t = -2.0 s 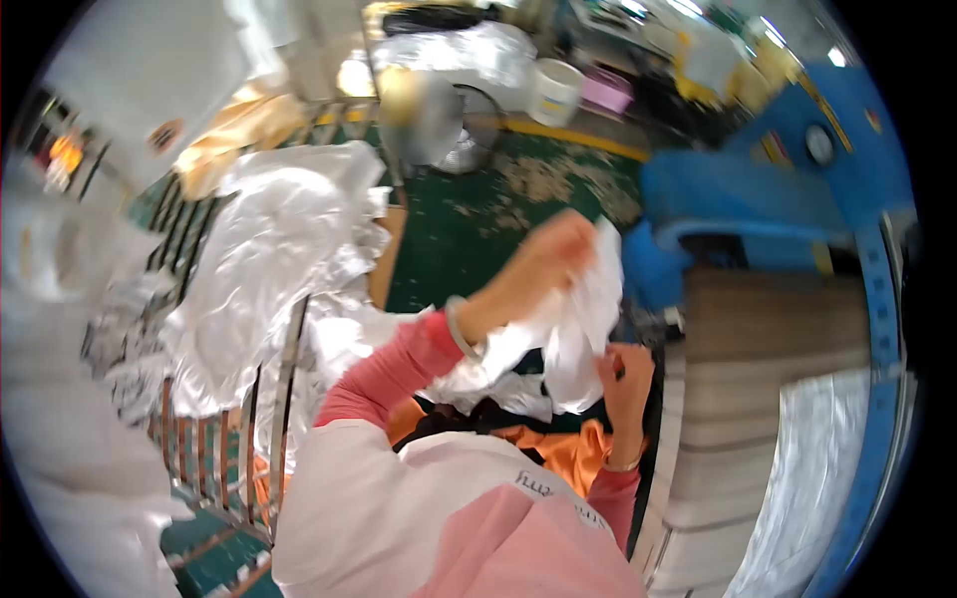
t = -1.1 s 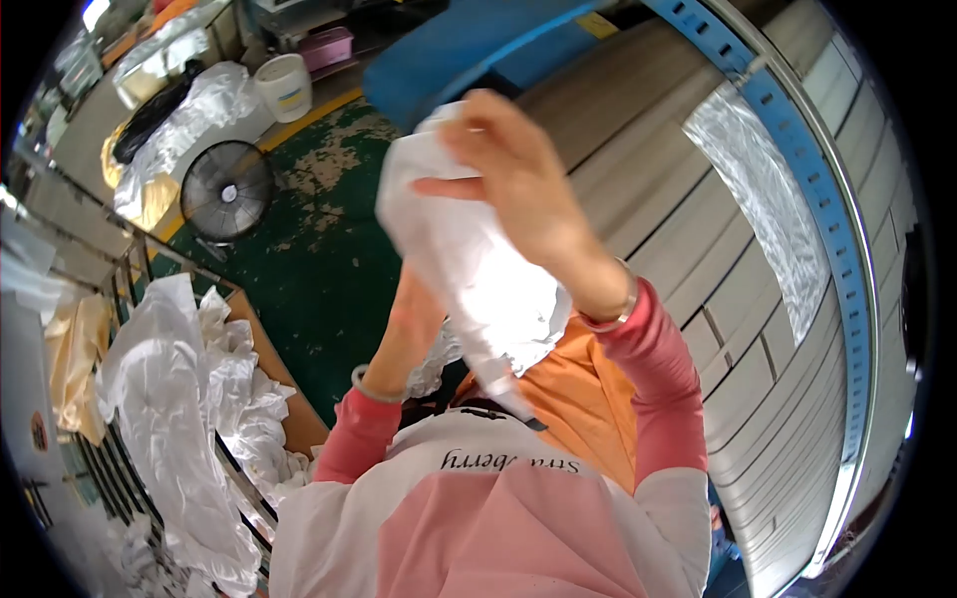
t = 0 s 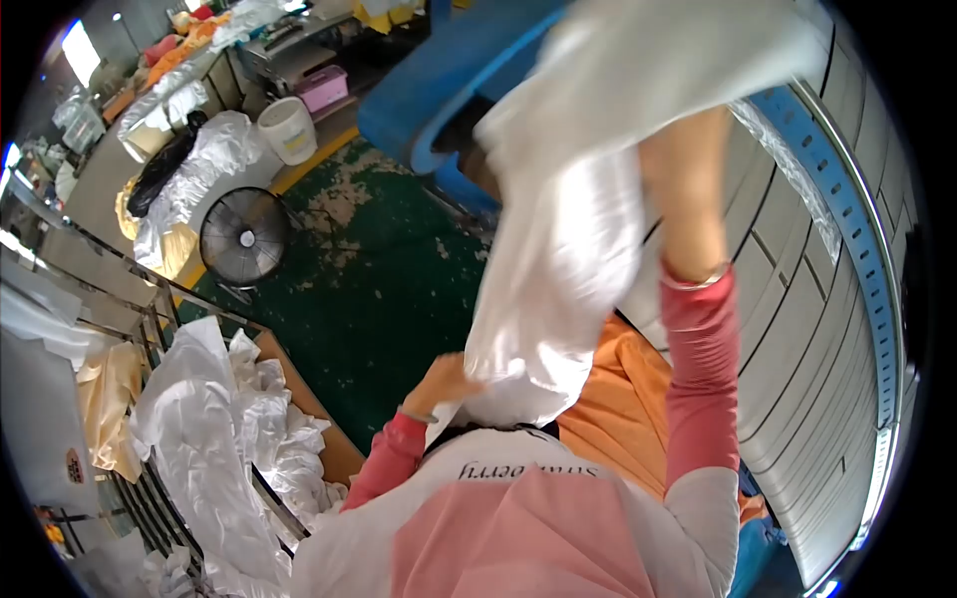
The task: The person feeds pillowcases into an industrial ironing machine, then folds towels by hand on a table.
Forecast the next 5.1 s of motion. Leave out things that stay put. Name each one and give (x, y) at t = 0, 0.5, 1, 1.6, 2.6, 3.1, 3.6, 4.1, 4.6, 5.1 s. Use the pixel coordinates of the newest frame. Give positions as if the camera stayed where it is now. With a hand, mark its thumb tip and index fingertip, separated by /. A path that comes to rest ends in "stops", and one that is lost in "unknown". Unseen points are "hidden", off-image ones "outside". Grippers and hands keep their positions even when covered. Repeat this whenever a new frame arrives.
white pillowcase: (568, 224) (443, 373) (563, 331) (684, 323) (818, 230) (824, 218) (868, 210) (825, 242) (826, 308) (809, 356)
left hand: (486, 386)/(482, 366) (386, 384)/(407, 374) (458, 379)/(465, 369) (399, 257)/(407, 248) (699, 82)/(690, 79) (730, 109)/(720, 82) (713, 119)/(708, 91) (638, 231)/(628, 209) (617, 243)/(610, 235) (595, 231)/(597, 208)
right hand: (626, 61)/(626, 75) (483, 411)/(446, 312) (605, 309)/(605, 324) (725, 421)/(744, 386) (832, 271)/(833, 277) (824, 239)/(836, 240) (818, 286)/(829, 276) (762, 410)/(763, 419) (748, 422)/(746, 426) (757, 427)/(754, 432)

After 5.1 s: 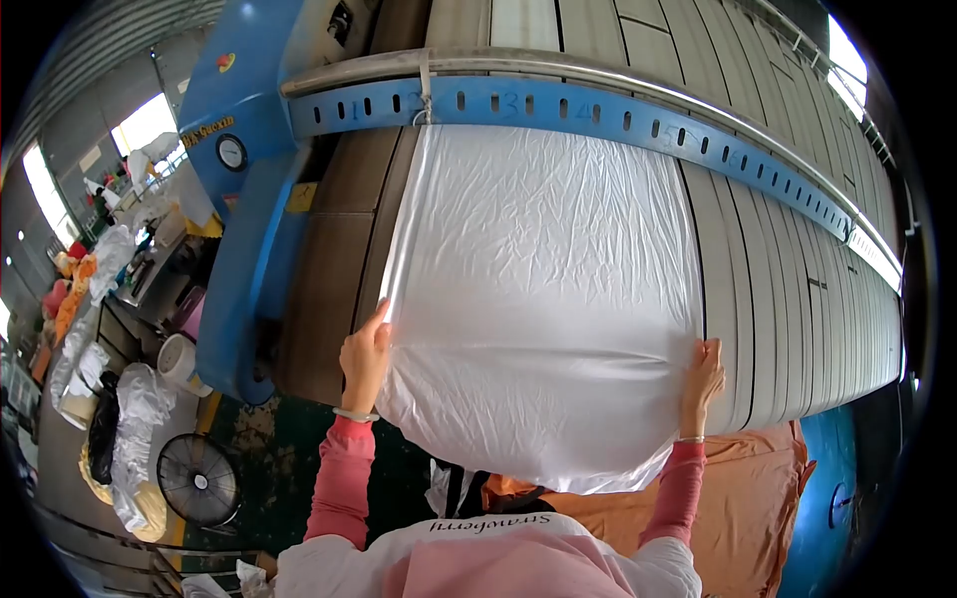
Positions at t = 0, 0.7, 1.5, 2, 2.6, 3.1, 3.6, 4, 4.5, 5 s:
white pillowcase: (546, 284) (446, 323) (388, 450) outside (166, 567) (145, 568) stops
left hand: (389, 326)/(383, 305) (363, 424)/(365, 405) (346, 472)/(347, 457) (313, 492)/(307, 480) unknown
right hand: (702, 343)/(704, 349) (695, 434)/(693, 446) (687, 460)/(701, 458) (353, 504)/(330, 462) (342, 438)/(319, 392) (341, 378)/(330, 339) (268, 577)/(279, 589) (280, 579)/(284, 582) (313, 588)/(300, 573) outside/(320, 591)

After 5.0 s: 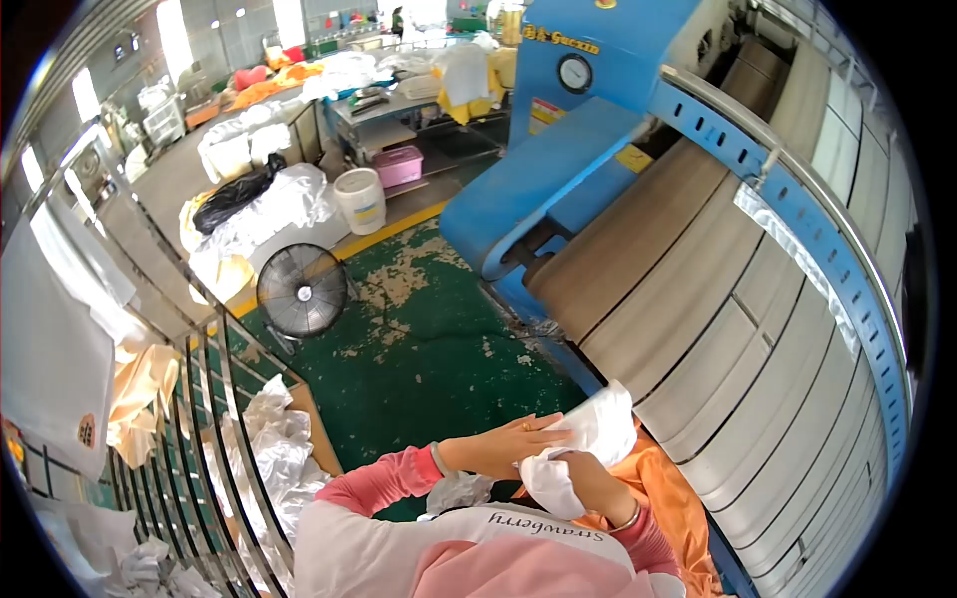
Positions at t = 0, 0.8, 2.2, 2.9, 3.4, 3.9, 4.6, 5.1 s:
white pillowcase: (586, 441) (629, 474) (758, 402) (773, 363) (782, 360) (824, 353) (787, 412) (792, 391)
left hand: (529, 476)/(568, 448) (480, 455)/(483, 442) (672, 275)/(669, 270) (740, 203)/(735, 202) (740, 203)/(732, 187) (668, 347)/(663, 332) (667, 371)/(676, 349) (638, 371)/(654, 359)
right hand: (559, 480)/(546, 462) (721, 450)/(721, 449) (818, 480)/(814, 481) (853, 366)/(854, 374) (854, 373)/(861, 372) (781, 514)/(778, 519) (772, 515)/(772, 523) (774, 520)/(771, 529)

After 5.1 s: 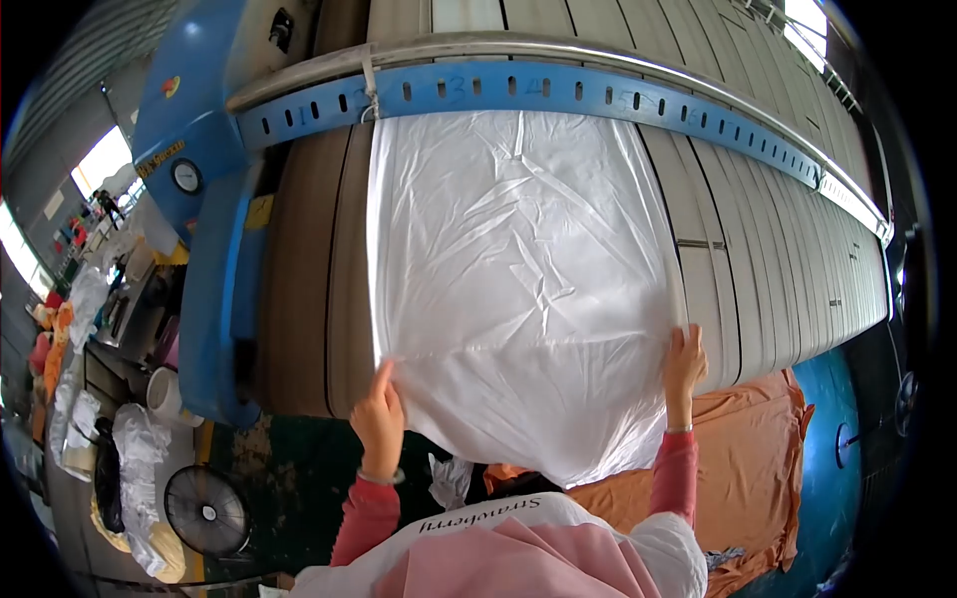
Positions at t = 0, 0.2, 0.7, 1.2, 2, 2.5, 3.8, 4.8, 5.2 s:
white pillowcase: (523, 277) (513, 284) (498, 350) (388, 466) hidden hidden (439, 530) stops
white pillowcase: (450, 478) (450, 478) (450, 478) (450, 478) (450, 478) (415, 528) (329, 545) (390, 551) (378, 595)
left hand: (388, 385)/(389, 363) (389, 423)/(388, 399) (382, 460)/(379, 443) (389, 482)/(382, 469) (417, 586)/(417, 580) (452, 537)/(452, 535) (252, 543)/(258, 539) (251, 551)/(264, 545) outside
right hand: (681, 332)/(687, 338) (682, 375)/(686, 386) (683, 405)/(682, 420) (546, 447)/(561, 429) (388, 496)/(380, 463) (391, 471)/(382, 443) (395, 558)/(385, 542) (457, 593)/(454, 591) outside/(368, 597)

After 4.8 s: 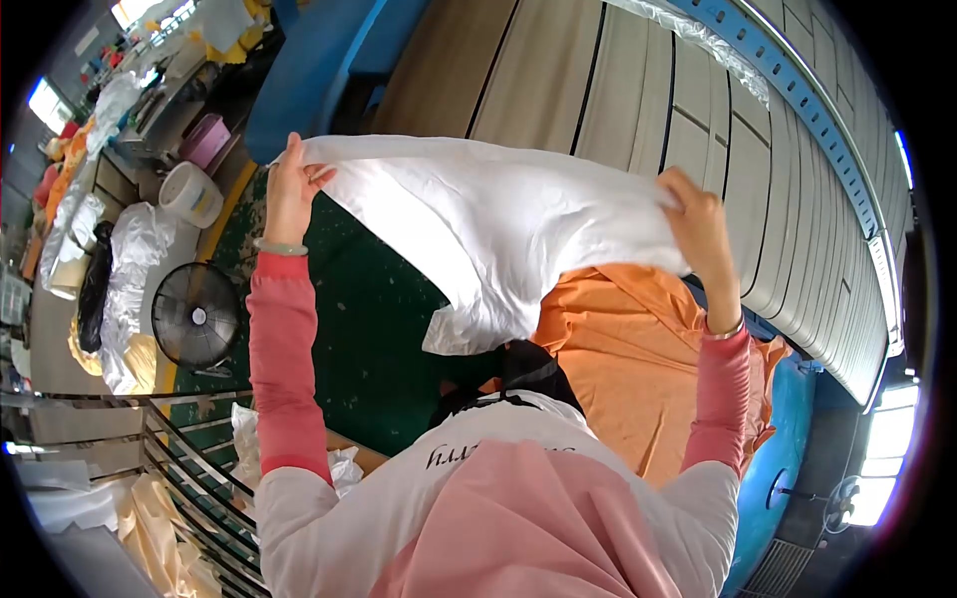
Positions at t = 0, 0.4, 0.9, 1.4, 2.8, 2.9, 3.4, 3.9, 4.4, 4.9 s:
white pillowcase: (493, 224) (512, 219) (522, 244) (571, 197) (668, 144) (656, 134) (651, 108) (651, 101) (665, 94) (697, 101)
left hand: (306, 138)/(326, 146) (515, 302)/(492, 246) (430, 215)/(440, 214) (432, 144)/(430, 138) (521, 17)/(513, 22) (543, 3)/(535, 5) outside outside (582, 1)/outside (561, 122)/(549, 94)
right hand: (652, 208)/(657, 190) (484, 241)/(483, 239) (518, 264)/(498, 246) (638, 231)/(645, 211) (793, 195)/(793, 198) (779, 157)/(780, 162) (763, 84)/(769, 88) (739, 65)/(755, 66) (754, 110)/(762, 100) (746, 233)/(752, 236)

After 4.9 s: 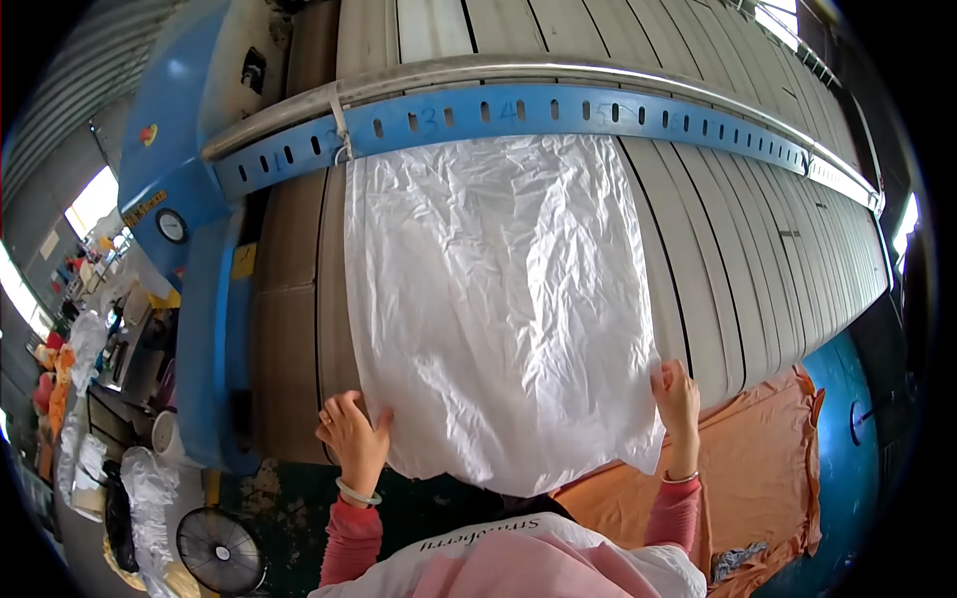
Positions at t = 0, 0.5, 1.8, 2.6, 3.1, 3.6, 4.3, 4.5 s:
white pillowcase: (505, 306) (506, 359) (502, 433) (483, 462) (328, 449) (328, 449) (328, 449) hidden
left hand: (384, 410)/(356, 393) (357, 426)/(347, 424) (363, 511)/(366, 497) (363, 523)/(361, 508) unknown
right hand: (654, 375)/(664, 369) (679, 372)/(685, 383) (689, 446)/(692, 454) (646, 493)/(668, 466) unknown

